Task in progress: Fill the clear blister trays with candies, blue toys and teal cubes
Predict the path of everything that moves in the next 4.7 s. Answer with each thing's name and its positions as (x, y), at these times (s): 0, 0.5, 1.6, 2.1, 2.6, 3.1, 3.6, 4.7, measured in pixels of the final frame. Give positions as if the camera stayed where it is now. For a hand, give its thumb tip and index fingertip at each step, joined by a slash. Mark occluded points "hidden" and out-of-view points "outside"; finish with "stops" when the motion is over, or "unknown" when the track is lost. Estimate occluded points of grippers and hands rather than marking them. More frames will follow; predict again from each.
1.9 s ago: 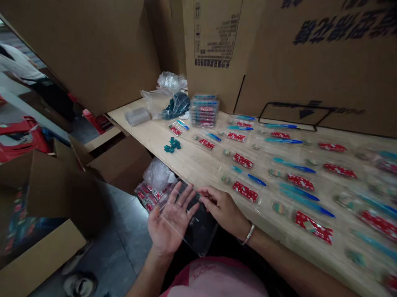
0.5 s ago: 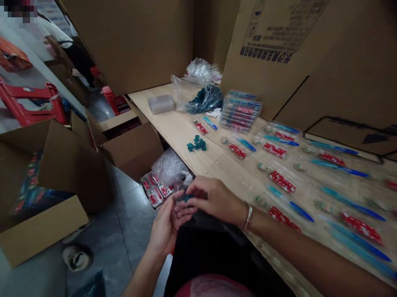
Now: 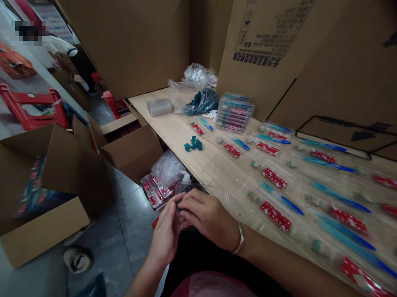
clear blister tray: (194, 206) (194, 202) (178, 198) (181, 180) (187, 182) (214, 209) (238, 223) (230, 210)
teal cube: (183, 201) (184, 211) hidden hidden hidden hidden hidden hidden
bunch of teal cubes: hidden hidden hidden hidden (185, 147) (223, 196) (239, 226) (225, 206)
left hand: (177, 202)/(182, 195) (178, 206)/(181, 196) (162, 196)/(161, 191) (177, 172)/(173, 169) (173, 177)/(170, 176) (198, 196)/(194, 188) (224, 214)/(214, 201) (225, 211)/(222, 202)
right hand: (182, 211)/(176, 211) (192, 218)/(184, 219) (188, 150)/(186, 150) (190, 153)/(186, 152) (187, 147)/(184, 149) (229, 203)/(225, 204) (243, 237)/(241, 238) (234, 215)/(229, 206)

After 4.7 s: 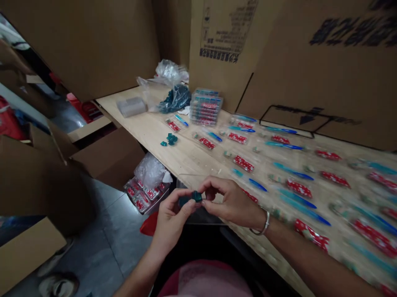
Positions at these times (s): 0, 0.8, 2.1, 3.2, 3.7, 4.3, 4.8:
clear blister tray: (200, 200) (258, 253) (215, 232) outside outside (245, 265) (231, 245)
teal cube: hidden hidden hidden hidden hidden (234, 268) (214, 248)
bunch of teal cubes: (195, 197) (251, 256) (199, 223) outside outside (263, 284) (262, 242)
left hand: (194, 202)/(193, 194) (223, 224)/(220, 215) (206, 226)/(204, 220) (267, 276)/(265, 285) (265, 278)/(258, 270) (220, 237)/(212, 228) (203, 226)/(192, 211)
right hand: (204, 204)/(198, 197) (234, 243)/(231, 236) (207, 223)/(199, 220) (273, 270)/(272, 277) outside (254, 274)/(251, 280) (253, 239)/(256, 240)

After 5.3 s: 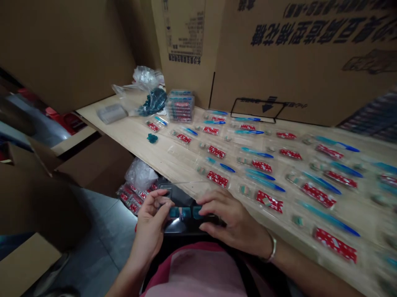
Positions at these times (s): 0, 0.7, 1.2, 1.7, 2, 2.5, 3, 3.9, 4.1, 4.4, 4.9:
clear blister tray: (189, 208) (143, 193) (142, 154) (141, 147) (139, 147) (135, 140) (131, 141) (134, 144) (130, 144) (148, 144) (235, 203)
teal cube: (174, 213) (130, 198) (129, 161) (130, 152) (128, 151) (121, 140) (120, 141) (124, 146) (118, 146) (133, 146) (215, 193)
bunch of teal cubes: (192, 213) (145, 193) (140, 158) (139, 149) (137, 148) (134, 142) (130, 142) (134, 146) (130, 145) (147, 145) (234, 204)
teal cube: hidden hidden (158, 143) (156, 143) (154, 154) (155, 151) (152, 163) (160, 153) (162, 151) (164, 147) (252, 218)
left hand: (172, 200)/(164, 191) (127, 192)/(123, 192) (129, 156)/(126, 157) (128, 147)/(116, 145) (140, 154)/(132, 148) (145, 149)/(145, 143) (152, 164)/(150, 162) (128, 151)/(124, 150) (122, 151)/(118, 151) (138, 155)/(134, 152) (219, 197)/(214, 186)
right hand: (203, 217)/(203, 215) (155, 146)/(154, 146) (164, 142)/(159, 143) (156, 145)/(153, 142) (154, 157)/(154, 154) (156, 154)/(154, 151) (154, 166)/(151, 163) (146, 148)/(146, 149) (144, 148)/(142, 148) (169, 149)/(169, 142) (267, 214)/(266, 197)

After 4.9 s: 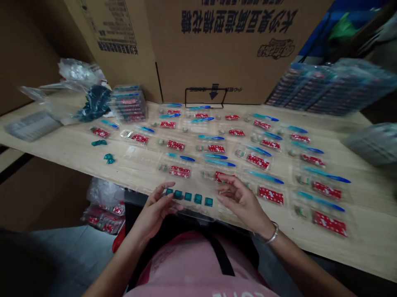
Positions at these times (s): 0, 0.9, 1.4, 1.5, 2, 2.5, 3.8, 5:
clear blister tray: (189, 195) (173, 170) (177, 155) (177, 158) (176, 159) (179, 162) stops
clear blister tray: (158, 183) (158, 183) (158, 183) (158, 183) (158, 183) (139, 176) (135, 181) hidden
teal cube: (169, 192) (159, 169) (164, 152) (165, 154) (166, 158) stops
bunch of teal cubes: (188, 196) (172, 170) (177, 155) (177, 159) (173, 159) (178, 162) stops
teal cube: (209, 202) (197, 177) (192, 167) stops
small clump of teal cubes: hidden hidden hidden hidden hidden (100, 159) hidden (162, 234)
left hand: (175, 194)/(173, 183) (151, 184)/(147, 168) (159, 179)/(156, 164) (160, 178)/(156, 165) (153, 176)/(151, 166) (116, 174)/(117, 169) (100, 166)/(100, 166) (107, 259)/(117, 266)
right hand: (218, 194)/(217, 179) (189, 182)/(174, 178) (182, 156)/(182, 147) (183, 158)/(181, 151) (180, 181)/(174, 161) (149, 192)/(148, 183) (138, 191)/(134, 194) (171, 231)/(163, 235)

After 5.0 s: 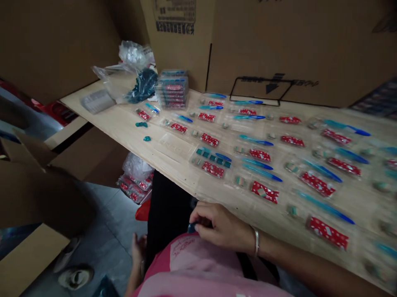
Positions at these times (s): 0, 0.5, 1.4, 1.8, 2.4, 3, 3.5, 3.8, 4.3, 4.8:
clear blister tray: hidden hidden hidden hidden outside outside outside outside (183, 240) (128, 192)
small clump of teal cubes: (192, 228) hidden hidden (160, 271) (221, 244) (217, 246) (227, 254) (221, 260) (190, 227) (134, 192)
left hand: (135, 222)/(142, 232) (135, 206)/(145, 208) (137, 216)/(149, 209) unknown
right hand: (198, 227)/(190, 227) (165, 254)/(160, 258) (162, 267)/(157, 272) (164, 265)/(160, 268) (220, 239)/(222, 234) (218, 245)/(219, 241) (232, 258)/(236, 261) (226, 264)/(225, 271) (199, 230)/(197, 236) (150, 147)/(147, 146)

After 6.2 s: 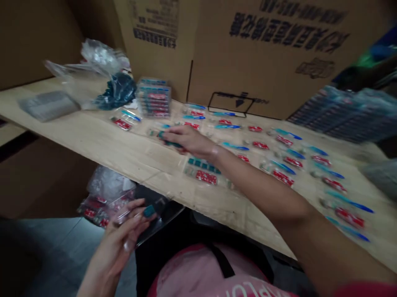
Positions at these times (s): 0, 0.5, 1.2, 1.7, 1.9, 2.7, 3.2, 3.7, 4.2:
clear blister tray: (148, 216) (290, 227) (287, 227) (282, 219) (281, 216) (274, 204) (293, 216) (286, 217) (271, 212)
small clump of teal cubes: (150, 212) (287, 221) (277, 224) (272, 212) (271, 208) (269, 205) (284, 215) (277, 211) hidden
handful of teal cubes: (166, 138) (307, 224) (293, 211) (298, 215) (296, 213) (318, 206) (308, 205) (277, 200) (274, 200)
left hand: (147, 214)/(144, 202) (282, 217)/(271, 204) (272, 218)/(263, 205) (267, 208)/(259, 196) (264, 204)/(258, 193) (263, 201)/(257, 194) (280, 207)/(268, 199) (267, 198)/(264, 198) (254, 193)/(261, 195)
right hand: (162, 138)/(161, 146) (317, 232)/(293, 222) (283, 207)/(280, 209) (291, 215)/(282, 213) (292, 214)/(283, 214) (311, 193)/(300, 197) (299, 192)/(296, 196) (280, 199)/(270, 201) (272, 204)/(273, 207)

